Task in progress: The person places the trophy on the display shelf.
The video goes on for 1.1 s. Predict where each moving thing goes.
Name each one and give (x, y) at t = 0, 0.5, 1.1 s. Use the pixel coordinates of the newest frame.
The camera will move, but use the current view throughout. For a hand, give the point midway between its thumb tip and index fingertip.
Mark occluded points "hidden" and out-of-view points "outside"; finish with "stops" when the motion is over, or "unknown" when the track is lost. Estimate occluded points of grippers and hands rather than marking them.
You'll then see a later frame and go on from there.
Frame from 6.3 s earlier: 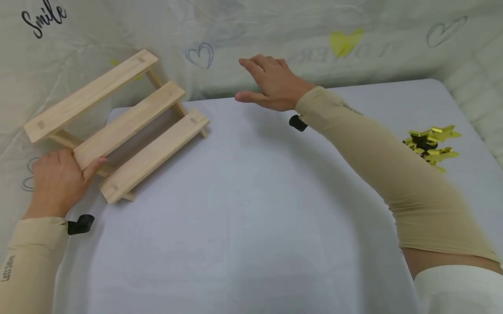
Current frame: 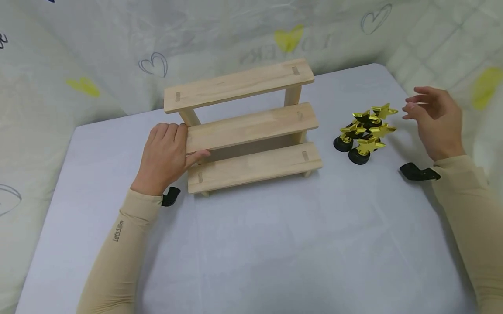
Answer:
right hand: (420, 96) (404, 110) (390, 119)

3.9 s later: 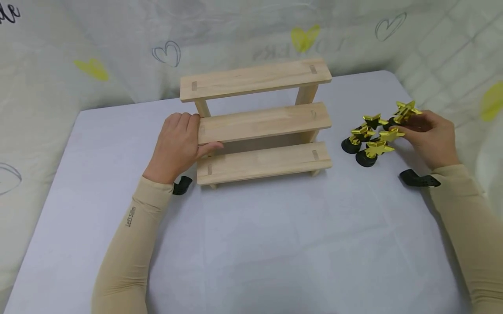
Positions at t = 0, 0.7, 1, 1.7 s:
gold star trophy with black base: (402, 115) (427, 102) (428, 101) (399, 96)
right hand: (405, 122) (428, 115) (430, 112) (403, 106)

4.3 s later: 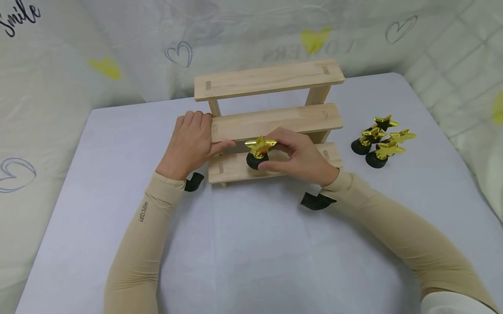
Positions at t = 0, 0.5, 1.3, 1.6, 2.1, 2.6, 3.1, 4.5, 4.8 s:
gold star trophy with black base: (259, 153) (246, 160) (239, 164) (237, 164) (236, 163) (236, 163) (232, 162) stops
right hand: (267, 159) (254, 166) (246, 171) (245, 170) (243, 168) (245, 165) (242, 165) (262, 160) (279, 160)

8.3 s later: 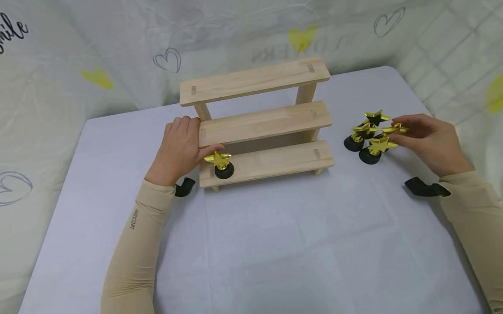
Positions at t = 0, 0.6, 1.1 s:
right hand: (399, 131) (396, 135) (391, 140)

